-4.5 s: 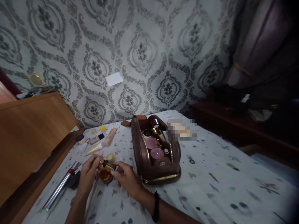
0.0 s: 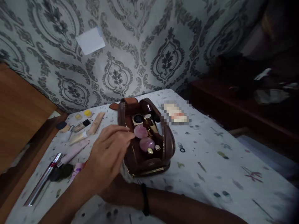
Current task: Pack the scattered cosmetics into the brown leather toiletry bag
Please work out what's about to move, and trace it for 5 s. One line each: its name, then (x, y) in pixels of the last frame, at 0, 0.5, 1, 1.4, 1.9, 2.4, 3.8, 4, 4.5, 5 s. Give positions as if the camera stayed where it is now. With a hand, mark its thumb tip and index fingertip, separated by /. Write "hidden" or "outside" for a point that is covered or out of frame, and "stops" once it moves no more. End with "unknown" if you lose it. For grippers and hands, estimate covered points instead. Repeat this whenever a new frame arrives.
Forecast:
pale pink tube with silver cap: (74, 151) (74, 151) (74, 151) (73, 151) (70, 159) (72, 170) (67, 178) (68, 178) (58, 169) (62, 158)
left hand: (125, 142)/(135, 138) (79, 160)/(85, 157) (70, 156)/(70, 152) (70, 157)/(72, 149) (72, 163)/(73, 155) (73, 172)/(74, 160) (67, 171)/(67, 159) (63, 168)/(64, 158) (66, 154)/(68, 147) (74, 154)/(71, 151)

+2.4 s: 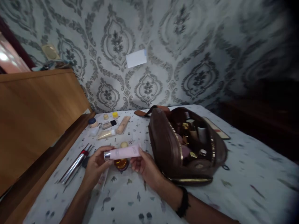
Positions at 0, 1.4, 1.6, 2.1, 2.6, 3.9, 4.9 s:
pale pink tube with silver cap: (122, 153) (128, 155) (132, 154) (127, 143) (116, 140) (122, 141) (122, 141)
glass foundation bottle: (107, 126) (107, 126) (107, 126) (107, 126) (107, 126) (107, 126) (113, 125)
black square foundation cap: (113, 123) (113, 123) (113, 123) (113, 123) (113, 123) (113, 123) (113, 116)
left hand: (114, 158)/(112, 149) (108, 156)/(106, 147) (109, 152)/(106, 144) (110, 141)/(108, 136) (110, 145)/(106, 142) (120, 152)/(123, 144) (115, 124)/(115, 121)
right hand: (139, 146)/(133, 155) (136, 152)/(129, 159) (136, 153)/(130, 155) (139, 149)/(136, 153) (136, 149)/(131, 150) (134, 151)/(130, 153) (137, 148)/(132, 152)

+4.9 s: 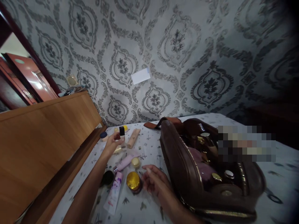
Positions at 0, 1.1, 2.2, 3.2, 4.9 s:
glass foundation bottle: (122, 141) (142, 171) (143, 172) (147, 175) (143, 175)
black square foundation cap: (122, 131) hidden (129, 164) (134, 170) (132, 164)
right hand: (147, 167)/(142, 171) (146, 167)/(144, 174) (146, 167)/(143, 174) (148, 166)/(145, 176) (155, 162)/(142, 172)

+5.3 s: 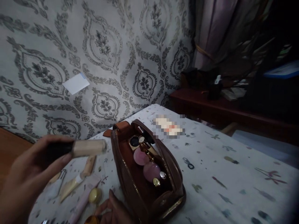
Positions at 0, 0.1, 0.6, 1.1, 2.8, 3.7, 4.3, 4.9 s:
glass foundation bottle: (89, 148) (106, 136) (125, 139) hidden hidden hidden hidden hidden
black square foundation cap: (61, 149) (84, 132) (124, 131) hidden hidden hidden hidden hidden
left hand: (75, 146)/(73, 135) (93, 137)/(90, 128) (126, 139)/(127, 132) (125, 140)/(128, 133) (124, 141)/(130, 138) (123, 144)/(127, 134) (125, 128)/(127, 127) (88, 174)/(90, 177)
right hand: (111, 184)/(91, 215) (109, 185)/(92, 217) (105, 184)/(94, 219) (104, 185)/(93, 220) (104, 187)/(93, 223) (104, 189)/(91, 223) (104, 190)/(94, 222) (98, 205)/(96, 218)

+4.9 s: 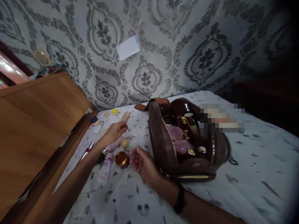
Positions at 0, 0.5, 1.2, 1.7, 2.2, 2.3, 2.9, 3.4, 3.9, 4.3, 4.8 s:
red jar with gold lid: (122, 160) (123, 162) (123, 161) (126, 154) (129, 145) (133, 145) (128, 150) (128, 150) (128, 150) (131, 147) (129, 149)
left hand: (127, 128)/(127, 131) (122, 165)/(127, 154) (117, 163)/(126, 154) unknown
right hand: (136, 147)/(131, 154) (136, 149)/(129, 157) (122, 176)/(128, 182) unknown

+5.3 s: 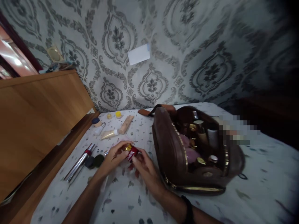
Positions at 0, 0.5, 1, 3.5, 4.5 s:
red jar with gold lid: (132, 152) (142, 144) (195, 107) (194, 133) (189, 135)
left hand: (131, 148)/(134, 142) (136, 144)/(137, 135) (179, 114)/(180, 102) (180, 134)/(186, 133) (155, 117)/(159, 115)
right hand: (134, 154)/(133, 148) (134, 159)/(131, 150) (133, 160)/(130, 154) (134, 159)/(129, 160) (130, 161)/(134, 169)

